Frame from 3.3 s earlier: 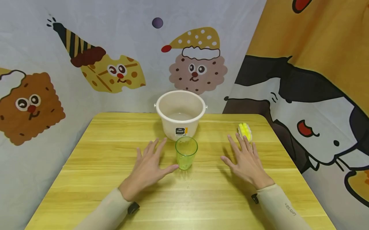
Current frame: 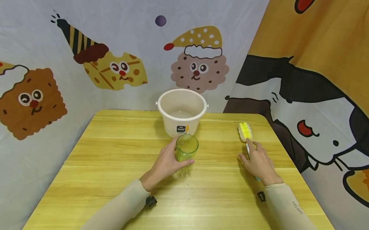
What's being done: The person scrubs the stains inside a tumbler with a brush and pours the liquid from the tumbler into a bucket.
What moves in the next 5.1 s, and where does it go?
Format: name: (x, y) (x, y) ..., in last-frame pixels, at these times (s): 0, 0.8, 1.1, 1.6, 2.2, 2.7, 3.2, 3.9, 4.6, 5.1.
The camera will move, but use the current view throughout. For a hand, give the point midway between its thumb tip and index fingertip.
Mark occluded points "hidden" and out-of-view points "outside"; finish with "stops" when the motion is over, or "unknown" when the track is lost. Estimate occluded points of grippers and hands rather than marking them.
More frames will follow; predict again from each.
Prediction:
yellow sponge cup brush with blue handle: (250, 149) (250, 149) (249, 150) (249, 150) (250, 150) (250, 151) (250, 150) (251, 147) (248, 142) (246, 138)
right hand: (245, 148) (246, 149) (247, 149) (249, 150) (251, 150) (252, 151) (252, 150) (255, 148) (251, 144) (248, 140)

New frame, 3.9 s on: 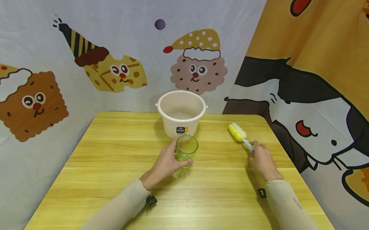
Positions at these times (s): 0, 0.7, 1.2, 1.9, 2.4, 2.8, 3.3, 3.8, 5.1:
yellow sponge cup brush with blue handle: (250, 147) (247, 142) (244, 138) (237, 135) (232, 135) (228, 137) (223, 138) (218, 140) (221, 139)
right hand: (254, 148) (250, 144) (247, 140) (242, 136) (239, 138) (232, 138) (227, 140) (222, 143) (227, 142)

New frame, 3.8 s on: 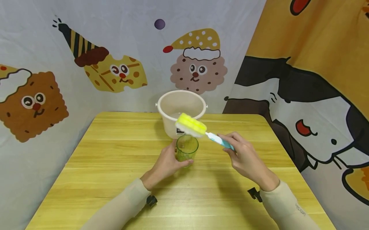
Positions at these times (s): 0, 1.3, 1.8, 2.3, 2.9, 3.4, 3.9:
yellow sponge cup brush with blue handle: (219, 140) (221, 139) (223, 139) (222, 138) (217, 135) (212, 132) (203, 131)
right hand: (222, 143) (228, 142) (228, 143) (227, 141) (221, 136) (216, 132) (211, 128)

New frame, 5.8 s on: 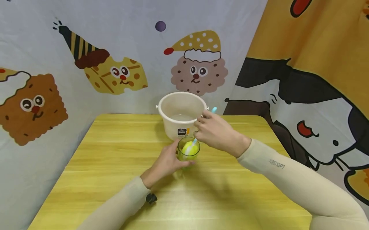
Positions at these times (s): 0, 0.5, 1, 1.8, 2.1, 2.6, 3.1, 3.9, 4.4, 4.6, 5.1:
yellow sponge cup brush with blue handle: (198, 135) (203, 133) (205, 135) (201, 130) (198, 128) (197, 128) (199, 127) (201, 129) (199, 131) stops
right hand: (203, 134) (205, 134) (208, 135) (206, 125) (204, 125) (203, 124) (201, 121) (201, 129) stops

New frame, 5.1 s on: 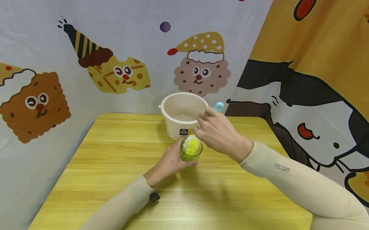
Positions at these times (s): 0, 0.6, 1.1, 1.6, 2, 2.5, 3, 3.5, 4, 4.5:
right hand: (204, 129) (210, 132) (212, 131) (212, 132) (214, 130) (215, 132) (204, 137) (203, 134) (207, 128) (208, 130)

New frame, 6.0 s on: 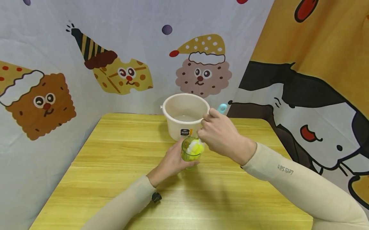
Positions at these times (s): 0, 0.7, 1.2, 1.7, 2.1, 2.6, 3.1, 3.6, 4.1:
right hand: (211, 135) (207, 136) (201, 135) (200, 132) (202, 133) (205, 131) (206, 130) (206, 130) (206, 133)

